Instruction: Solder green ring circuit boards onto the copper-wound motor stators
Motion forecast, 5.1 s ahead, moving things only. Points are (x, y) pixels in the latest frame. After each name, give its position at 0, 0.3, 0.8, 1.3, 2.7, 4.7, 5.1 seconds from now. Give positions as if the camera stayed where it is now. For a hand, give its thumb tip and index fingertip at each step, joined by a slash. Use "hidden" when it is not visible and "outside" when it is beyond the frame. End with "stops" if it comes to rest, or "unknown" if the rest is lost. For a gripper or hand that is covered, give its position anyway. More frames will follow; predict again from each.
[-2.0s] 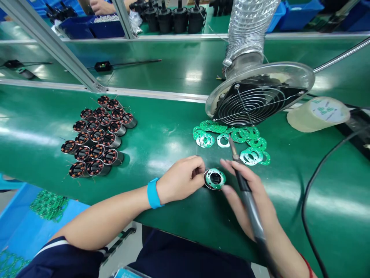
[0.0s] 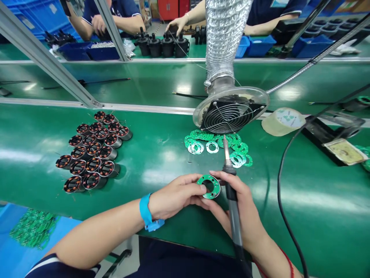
soldering iron: (232, 197) (247, 204) (250, 205) (238, 208) (234, 211) (264, 177) (222, 189)
copper-wound motor stator: (207, 188) (207, 188) (207, 180) (203, 185) (209, 199) (164, 95) (164, 95)
green ring circuit board: (209, 187) (208, 188) (211, 187) (207, 193) (210, 198) (163, 91) (163, 91)
copper-wound motor stator: (109, 169) (109, 169) (109, 169) (109, 169) (109, 169) (155, 173) (187, 177)
left hand: (215, 190)/(213, 187) (208, 190)/(211, 183) (208, 190)/(206, 168) (203, 194)/(208, 180) (216, 200)/(216, 199) (155, 177)/(160, 176) (190, 189)/(193, 172)
right hand: (208, 195)/(218, 172) (225, 190)/(222, 183) (221, 190)/(226, 176) (221, 190)/(216, 183) (213, 205)/(214, 196) (243, 184)/(241, 173) (208, 184)/(206, 169)

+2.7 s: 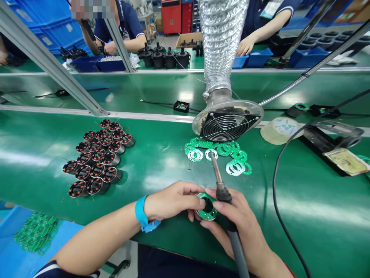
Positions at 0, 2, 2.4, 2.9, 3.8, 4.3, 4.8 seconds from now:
soldering iron: (229, 220) (261, 186) (219, 197) (244, 178) (272, 229) (264, 225) (268, 230)
copper-wound motor stator: (205, 207) (164, 108) stops
green ring circuit board: (206, 206) (164, 104) stops
copper-wound motor stator: (112, 175) (152, 180) (185, 185) (192, 180) (197, 185) (198, 182) (197, 181)
green ring circuit board: hidden hidden hidden (234, 170) (215, 189) stops
green ring circuit board: hidden hidden hidden (231, 166) (210, 178) stops
left hand: (212, 208)/(213, 207) (155, 184)/(160, 182) (189, 197)/(192, 180) (189, 185)/(197, 176) (198, 194)/(202, 183) (200, 188)/(202, 179) (198, 190)/(200, 178)
right hand: (209, 214)/(210, 204) (241, 193)/(239, 181) (206, 192)/(204, 177) (234, 178)/(233, 164) (245, 214)/(239, 208) (240, 213)/(233, 207) (246, 219)/(238, 213)

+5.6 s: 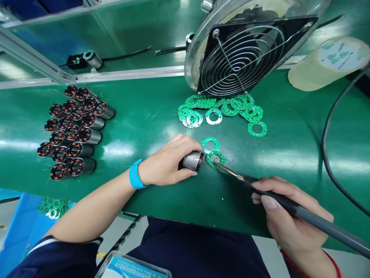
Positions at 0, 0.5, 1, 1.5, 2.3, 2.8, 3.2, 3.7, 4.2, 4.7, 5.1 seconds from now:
soldering iron: (286, 204) (281, 204) (280, 207) (270, 197) (256, 183) (231, 176) (224, 181) (232, 198) (261, 213) (261, 216) (266, 219)
copper-wound motor stator: (193, 161) (194, 161) (195, 161) (195, 161) (196, 167) (199, 167) (198, 169) stops
green ring circuit board: (216, 159) (216, 159) (216, 159) (216, 159) (222, 161) (203, 167) (200, 168) stops
left hand: (196, 169)/(202, 156) (198, 167)/(205, 157) (198, 167)/(204, 156) (198, 167)/(204, 156) (205, 184)/(202, 159) (194, 173)/(194, 161) (189, 157)/(190, 163) (195, 159)/(195, 163) (191, 157)/(191, 160) stops
right hand: (258, 194)/(250, 187) (252, 191)/(244, 186) (250, 192)/(243, 187) unknown

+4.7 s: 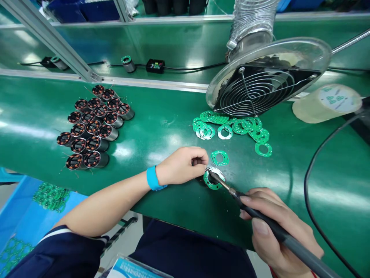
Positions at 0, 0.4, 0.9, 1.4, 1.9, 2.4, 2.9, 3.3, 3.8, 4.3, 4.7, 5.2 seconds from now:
soldering iron: (272, 225) (276, 228) (273, 225) (273, 226) (272, 224) (235, 194) (234, 192) (235, 184) (242, 198) (280, 217) (278, 216) (279, 204)
copper-wound motor stator: (211, 179) (211, 179) (211, 179) (211, 179) (210, 179) (212, 178) (212, 178) (215, 173) (215, 174) stops
green ring circuit board: (214, 178) (214, 179) (215, 177) (214, 178) (214, 177) (214, 177) (214, 177) (220, 171) stops
left hand: (202, 166)/(203, 170) (203, 167)/(204, 171) (203, 166)/(204, 171) (203, 165)/(205, 169) (202, 165)/(203, 169) (200, 165)/(203, 169) (201, 165)/(204, 167) (204, 166)/(205, 171) (210, 167)/(210, 169) (202, 164)/(205, 168) (204, 164)/(206, 169) (206, 163)/(207, 169)
right hand: (250, 215)/(240, 199) (252, 216)/(244, 200) (250, 214)/(249, 196) (252, 214)/(245, 199) (250, 212)/(243, 196) (214, 183)/(214, 161) (213, 184)/(212, 163) (212, 176)/(222, 156) (219, 179)/(218, 163) (264, 208)/(249, 190) (258, 205)/(245, 190) (245, 187)/(253, 165)

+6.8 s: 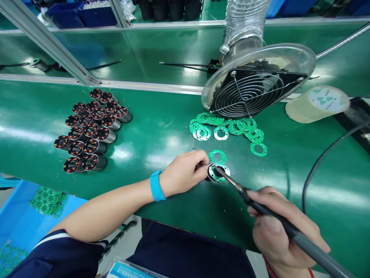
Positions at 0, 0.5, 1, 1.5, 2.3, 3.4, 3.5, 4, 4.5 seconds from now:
soldering iron: hidden (276, 208) (240, 184) (259, 202) (254, 197) (268, 194) (258, 198) (271, 198) (276, 194)
copper-wound motor stator: (215, 174) (217, 174) (218, 173) (224, 180) (230, 186) (227, 180) (232, 189) (230, 182) (223, 175)
green ring circuit board: (219, 172) (220, 172) (220, 173) (226, 180) (234, 187) (233, 183) (237, 190) (234, 183) (230, 182)
left hand: (203, 166)/(204, 170) (204, 166)/(205, 172) (212, 169)/(213, 164) (217, 179)/(225, 166) (228, 184)/(225, 176) (220, 179)/(220, 159) (225, 181)/(223, 165) (226, 186)/(224, 169) (217, 186)/(219, 161)

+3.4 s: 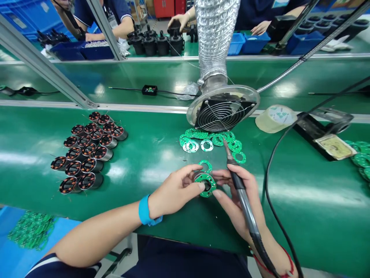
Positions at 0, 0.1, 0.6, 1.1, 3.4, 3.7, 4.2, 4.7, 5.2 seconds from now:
soldering iron: (242, 195) (234, 199) (242, 197) (246, 193) hidden (221, 173) (224, 185) (249, 208) (254, 215)
copper-wound motor stator: (202, 183) (205, 189) (201, 184) (199, 180) (156, 99) stops
green ring circuit board: (205, 185) (207, 189) (202, 183) (203, 184) (155, 94) stops
copper-wound motor stator: (120, 133) (120, 133) (120, 133) (120, 133) (170, 171) (190, 183) (184, 175) (187, 179) (189, 178)
left hand: (206, 186)/(206, 169) (210, 187)/(209, 174) (210, 191)/(209, 177) (204, 193)/(205, 171) (167, 184)/(167, 167) (186, 203)/(191, 171) (184, 182)/(189, 168) (189, 186)/(196, 173) (192, 185)/(198, 172)
right hand: (213, 189)/(223, 169) (209, 199)/(219, 173) (220, 185)/(220, 174) (218, 182)/(220, 167) unknown

